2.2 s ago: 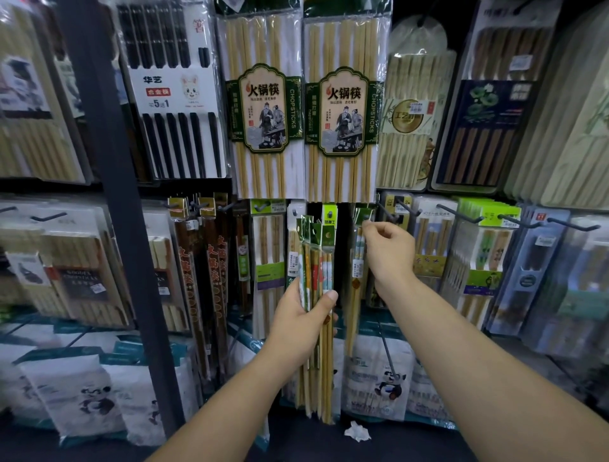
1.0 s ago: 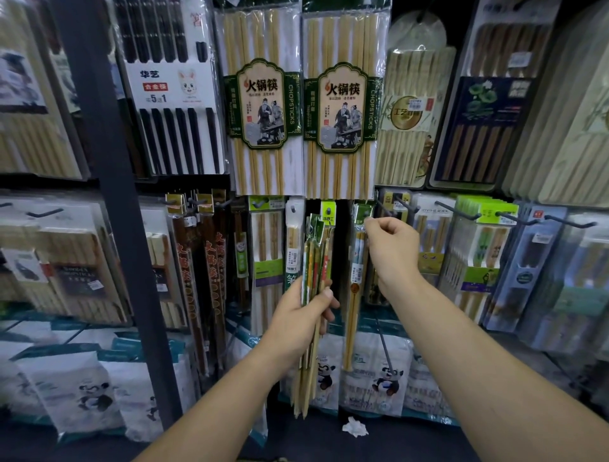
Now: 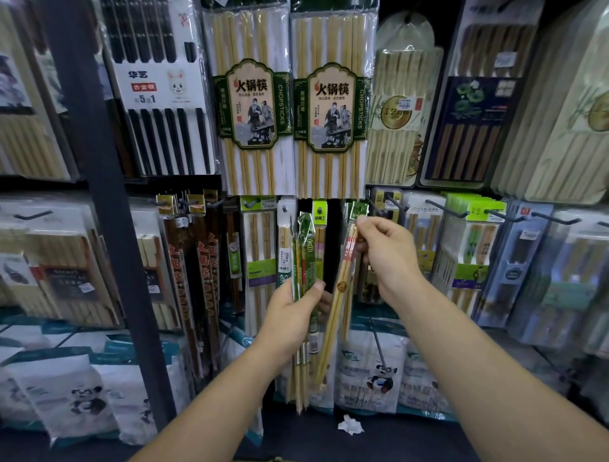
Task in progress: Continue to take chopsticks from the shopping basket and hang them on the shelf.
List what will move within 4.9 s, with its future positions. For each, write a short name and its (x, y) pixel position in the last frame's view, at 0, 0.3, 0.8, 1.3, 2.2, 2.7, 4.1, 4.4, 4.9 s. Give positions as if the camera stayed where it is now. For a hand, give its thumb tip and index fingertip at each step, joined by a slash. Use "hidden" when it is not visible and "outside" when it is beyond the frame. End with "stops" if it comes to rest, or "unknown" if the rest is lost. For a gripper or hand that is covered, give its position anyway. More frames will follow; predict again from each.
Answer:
chopstick pack with red band: (339, 293) (344, 286) (349, 287) (356, 282) hidden hidden hidden hidden hidden
chopstick pack with red band: hidden hidden hidden (329, 304) (350, 290) (351, 287) hidden hidden hidden
left hand: (319, 282)/(325, 288) (315, 286)/(321, 277) (319, 287)/(305, 278) (334, 291)/(333, 285) (327, 285)/(332, 285) (320, 282)/(318, 274) (320, 279)/(326, 286) (322, 281)/(332, 281) (323, 282)/(332, 280)
right hand: (360, 218)/(348, 224) (356, 216)/(346, 231) (358, 220)/(355, 242) (345, 227)/(336, 240) (360, 219)/(352, 225) (358, 217)/(352, 230) (358, 218)/(352, 229) (358, 218)/(356, 234) (358, 222)/(361, 237)

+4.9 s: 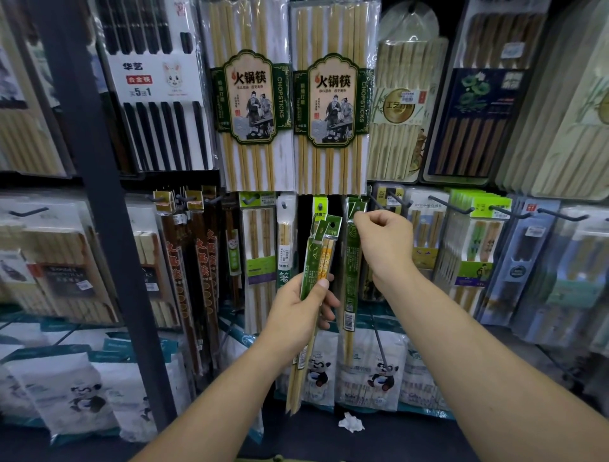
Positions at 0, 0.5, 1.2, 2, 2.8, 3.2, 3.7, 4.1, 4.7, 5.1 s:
bunch of green-topped chopstick packs: (307, 312) (306, 313) (304, 314) (304, 318) (310, 318) (308, 310) (305, 308) (307, 307) (341, 291) (344, 285)
chopstick pack with orange band: hidden hidden (335, 286) (344, 269) (350, 275) hidden hidden hidden hidden hidden
chopstick pack with orange band: hidden hidden hidden hidden (320, 325) (349, 280) (350, 272) (346, 271) (355, 289) hidden
left hand: (323, 280)/(333, 278) (320, 279)/(325, 282) (321, 273)/(332, 275) (316, 273)/(316, 276) (327, 274)/(336, 284) (320, 272)/(334, 281) (322, 275)/(332, 283) (319, 271)/(334, 281) (348, 273)/(349, 261) (350, 264)/(354, 260)
right hand: (359, 218)/(363, 234) (357, 212)/(355, 230) (362, 215)/(353, 230) (365, 215)/(360, 233) (334, 239)/(328, 242) (359, 218)/(355, 224) (365, 210)/(357, 225) (364, 212)/(357, 229) (359, 219)/(353, 228) (365, 211)/(358, 228)

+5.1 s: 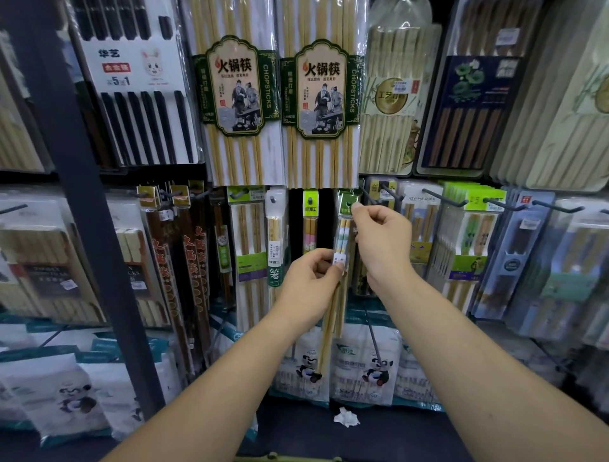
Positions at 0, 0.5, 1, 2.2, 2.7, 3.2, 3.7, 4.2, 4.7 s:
bunch of green-topped chopstick packs: (336, 281) (341, 278) (343, 263) hidden hidden hidden hidden hidden hidden
left hand: (342, 259)/(346, 255) (339, 258)/(337, 253) (340, 253)/(338, 243) outside outside outside outside outside outside
right hand: (357, 204)/(350, 222) (355, 207)/(351, 222) (345, 217)/(349, 219) outside outside outside outside outside outside

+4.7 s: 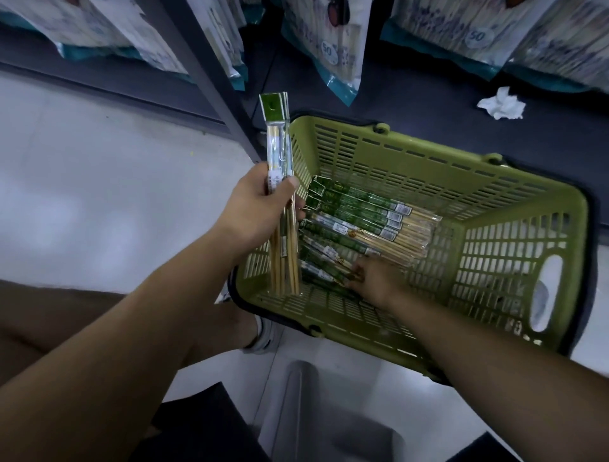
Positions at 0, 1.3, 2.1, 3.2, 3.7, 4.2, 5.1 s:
bunch of green-topped chopstick packs: (282, 195) (305, 203) (293, 203) (299, 210) (333, 205) (365, 204) (506, 124)
left hand: (290, 175)/(290, 179) (312, 181)/(304, 186) (304, 187)/(301, 183) (307, 190)/(308, 193) (343, 183)/(342, 182) (369, 172)/(339, 164) unknown
right hand: (344, 284)/(352, 273) (317, 223)/(318, 201) (340, 292)/(346, 256) (358, 257)/(363, 249) (370, 205)/(375, 189) (376, 199)/(387, 199) (588, 45)/(558, 36)

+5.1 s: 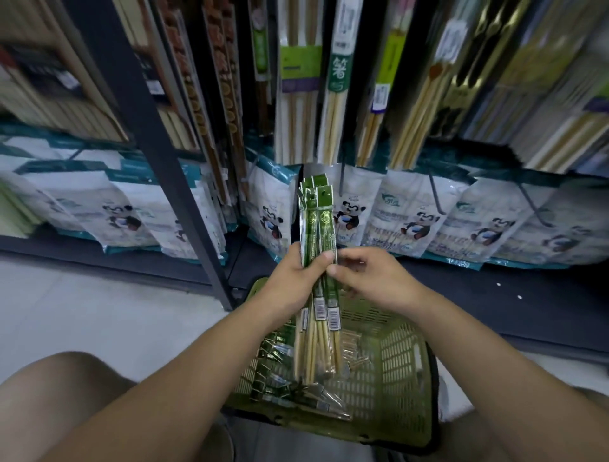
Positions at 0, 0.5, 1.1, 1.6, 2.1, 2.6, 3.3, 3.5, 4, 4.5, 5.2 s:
bunch of green-topped chopstick packs: (318, 281) (346, 193) (380, 113) (373, 117) (373, 114) (378, 117) (353, 123) (354, 125) (366, 121) (355, 116) (366, 119)
green-backed chopstick pack: (331, 281) (370, 201) (451, 86) (452, 86) (449, 76) (469, 51) hidden hidden hidden hidden hidden
chopstick pack with blue band: hidden hidden (406, 94) (399, 97) (404, 93) (417, 90) (447, 72) (449, 75) (461, 48) hidden hidden
chopstick pack with blue band: hidden hidden hidden hidden hidden hidden (388, 93) (388, 95) (401, 98) (430, 76) (458, 77)
left hand: (336, 247)/(321, 238) (380, 168)/(369, 140) (430, 54)/(357, 21) (417, 65)/(373, 28) (433, 39)/(380, 21) (429, 74)/(419, 38) (398, 73)/(346, 49) (396, 77)/(351, 58) (436, 57)/(380, 55) (396, 70)/(382, 72) (407, 72)/(404, 75)
right hand: (325, 265)/(321, 263) (384, 116)/(393, 112) outside outside outside outside outside outside outside outside outside

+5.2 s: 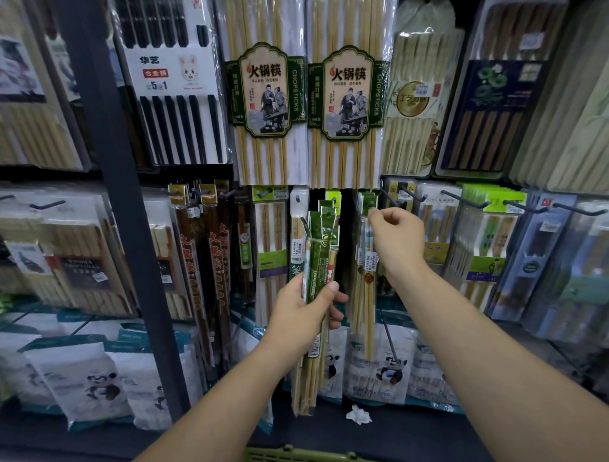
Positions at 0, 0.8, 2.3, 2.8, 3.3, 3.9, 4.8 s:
bunch of green-topped chopstick packs: (313, 310) (311, 312) (321, 312) (310, 311) (314, 314) (329, 312) (338, 310)
chopstick pack with red band: hidden (337, 305) (364, 274) hidden hidden hidden hidden
chopstick pack with blue band: hidden hidden (340, 300) (366, 278) (367, 273) stops
green-backed chopstick pack: hidden hidden hidden hidden (319, 311) (349, 300) (392, 280)
left hand: (334, 282)/(333, 281) (331, 277)/(320, 264) (344, 282)/(345, 279) (330, 277)/(330, 278) (338, 277)/(340, 278) (349, 271)/(352, 283) (350, 274)/(358, 279)
right hand: (374, 210)/(372, 228) (363, 230)/(358, 236) (359, 220)/(354, 225) (379, 207)/(372, 225) (378, 209)/(378, 220) (378, 220)/(372, 227) (402, 216)/(397, 231)

